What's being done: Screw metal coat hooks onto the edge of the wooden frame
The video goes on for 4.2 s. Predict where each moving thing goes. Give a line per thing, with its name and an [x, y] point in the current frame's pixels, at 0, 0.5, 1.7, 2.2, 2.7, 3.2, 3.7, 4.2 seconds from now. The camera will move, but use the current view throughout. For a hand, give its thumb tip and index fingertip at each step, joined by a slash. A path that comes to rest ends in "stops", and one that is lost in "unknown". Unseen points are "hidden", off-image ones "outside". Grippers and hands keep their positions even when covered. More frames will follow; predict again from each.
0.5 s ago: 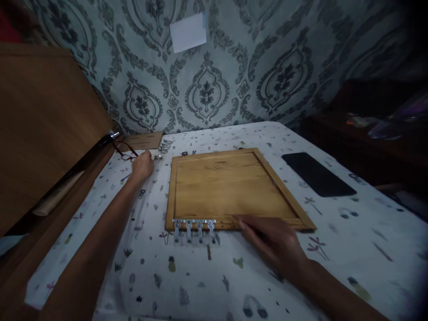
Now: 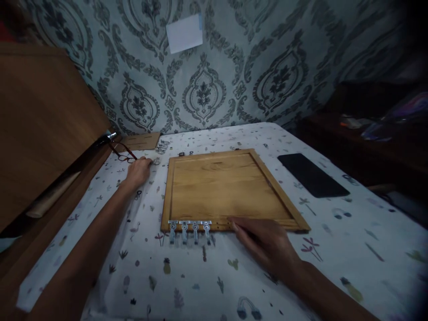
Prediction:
metal coat hook: hidden hidden [226, 277] [232, 265] [223, 233] [222, 229] stops
small thin screwdriver: hidden hidden [139, 242] [135, 238] [141, 206] hidden hidden hidden
left hand: [154, 167]/[151, 162] [152, 166]/[149, 161] [201, 284]/[207, 275] [190, 263]/[197, 253] [193, 209]/[193, 212] [207, 215]/[208, 221] [210, 220]/[211, 226] [213, 221]/[211, 226]
right hand: [238, 224]/[228, 222] [236, 224]/[227, 223] [234, 281]/[228, 272] [240, 286]/[240, 299] [221, 246]/[222, 253] [219, 240]/[220, 249] stops

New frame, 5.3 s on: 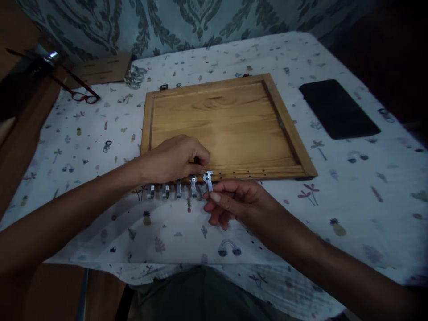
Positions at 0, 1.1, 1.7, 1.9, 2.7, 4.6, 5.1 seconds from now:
small thin screwdriver: hidden [139, 158] hidden hidden [142, 163] hidden [205, 174]
right hand: [205, 194]/[208, 203] [229, 189]/[215, 179] [212, 166]/[201, 166] [207, 164]/[201, 167] [204, 154]/[203, 160] unknown

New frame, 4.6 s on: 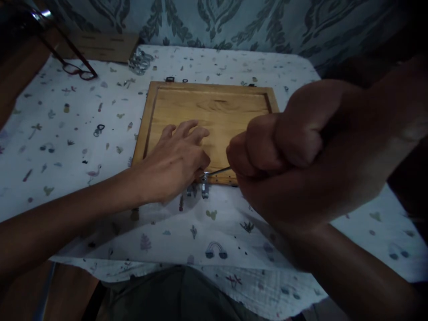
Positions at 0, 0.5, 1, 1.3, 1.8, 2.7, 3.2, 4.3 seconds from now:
small thin screwdriver: hidden [216, 172] [220, 179] hidden hidden hidden hidden [225, 174]

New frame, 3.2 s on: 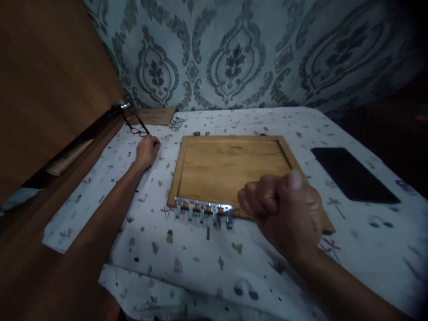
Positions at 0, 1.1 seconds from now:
left hand: [163, 144]/[159, 139] [231, 214]/[234, 215]
right hand: [287, 165]/[277, 216] [296, 153]/[288, 217]

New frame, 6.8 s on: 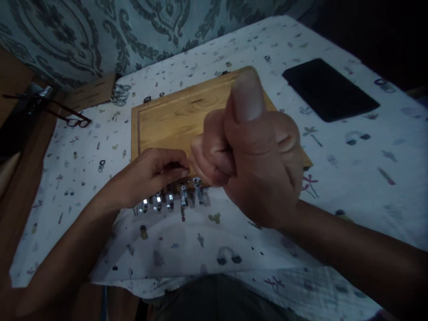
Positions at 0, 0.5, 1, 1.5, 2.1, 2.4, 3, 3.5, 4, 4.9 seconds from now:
small thin screwdriver: hidden [188, 181] hidden hidden hidden hidden hidden hidden hidden [178, 185]
left hand: [187, 172]/[187, 180] [186, 180]/[196, 186] [186, 182]/[196, 190] [158, 156]/[168, 156] [129, 124]/[124, 119] [119, 123]/[112, 118] [119, 122]/[114, 117] [114, 124]/[109, 124] [173, 164]/[172, 163] [198, 183]/[203, 184]

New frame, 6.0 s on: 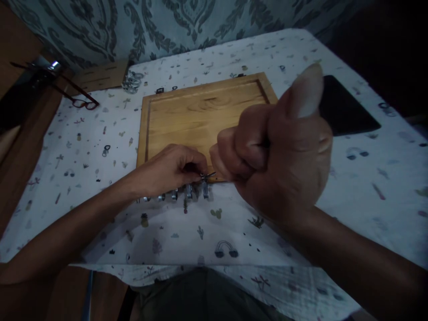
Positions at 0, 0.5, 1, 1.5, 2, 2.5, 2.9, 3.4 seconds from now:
small thin screwdriver: [213, 174] [212, 174] [215, 173] [210, 176] [211, 174] hidden [224, 176] [216, 177]
left hand: [200, 179]/[209, 182] [203, 176]/[208, 181] [200, 169]/[204, 170] [214, 205]/[199, 177] [212, 197]/[201, 180] stops

